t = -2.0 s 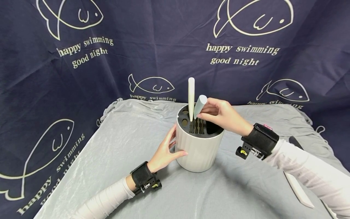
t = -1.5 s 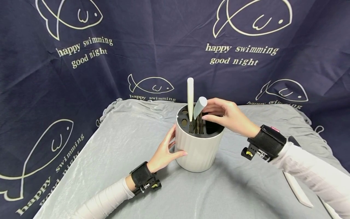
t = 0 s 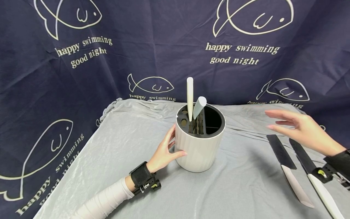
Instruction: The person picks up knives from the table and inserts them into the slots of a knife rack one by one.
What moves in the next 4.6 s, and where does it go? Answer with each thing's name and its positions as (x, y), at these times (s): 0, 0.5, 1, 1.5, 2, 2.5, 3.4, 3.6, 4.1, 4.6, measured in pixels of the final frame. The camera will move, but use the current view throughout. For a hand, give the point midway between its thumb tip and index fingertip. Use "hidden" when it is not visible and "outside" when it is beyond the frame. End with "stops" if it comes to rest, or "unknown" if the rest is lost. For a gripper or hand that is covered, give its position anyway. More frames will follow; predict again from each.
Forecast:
right hand: (268, 121) (284, 127) (289, 137) (291, 151) (289, 161) (290, 170) (291, 177) (288, 179) (289, 183) (291, 182)

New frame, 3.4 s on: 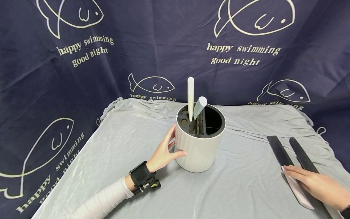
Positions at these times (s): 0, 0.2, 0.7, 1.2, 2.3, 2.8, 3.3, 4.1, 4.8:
pink-handled knife with broad black blade: (287, 168) (287, 168) (287, 168) (286, 168) (290, 149) (295, 138) (298, 131) (298, 120) (294, 109)
right hand: (291, 178) (288, 180) (289, 184) (291, 183) (292, 149) (299, 136) (306, 129) (312, 115) (310, 106)

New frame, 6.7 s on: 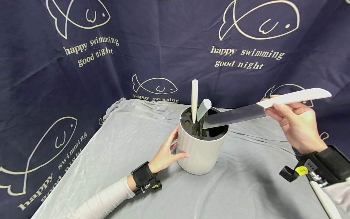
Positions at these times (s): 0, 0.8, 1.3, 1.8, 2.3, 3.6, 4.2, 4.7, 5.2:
pink-handled knife with broad black blade: (264, 107) (256, 98) (254, 95) (248, 92) (241, 87) (212, 109) (206, 118) (204, 122) (204, 122)
right hand: (275, 101) (264, 90) (262, 86) (255, 81) (247, 76) (211, 109) (206, 117) (203, 120) (203, 121)

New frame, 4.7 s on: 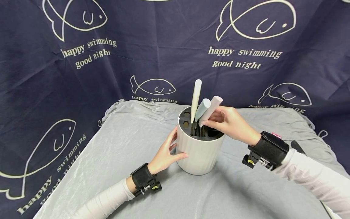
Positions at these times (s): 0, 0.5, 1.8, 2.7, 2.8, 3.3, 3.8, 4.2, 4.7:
right hand: (201, 121) (201, 121) (225, 121) (258, 129) (263, 131) (281, 134) (299, 144) (310, 153) (317, 165)

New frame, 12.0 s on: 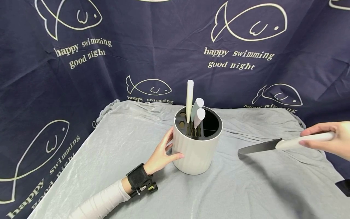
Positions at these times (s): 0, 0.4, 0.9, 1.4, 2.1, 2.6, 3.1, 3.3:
white-handled knife with black blade: (282, 145) (275, 146) (272, 146) (270, 147) (267, 149) (264, 152) (261, 152) (259, 152)
left hand: (177, 140) (177, 140) (174, 136) (173, 134) (202, 156) (227, 157) (251, 157) (259, 156)
right hand: (304, 138) (297, 141) (293, 141) (291, 141) (288, 143) (285, 144) (281, 145) (279, 145)

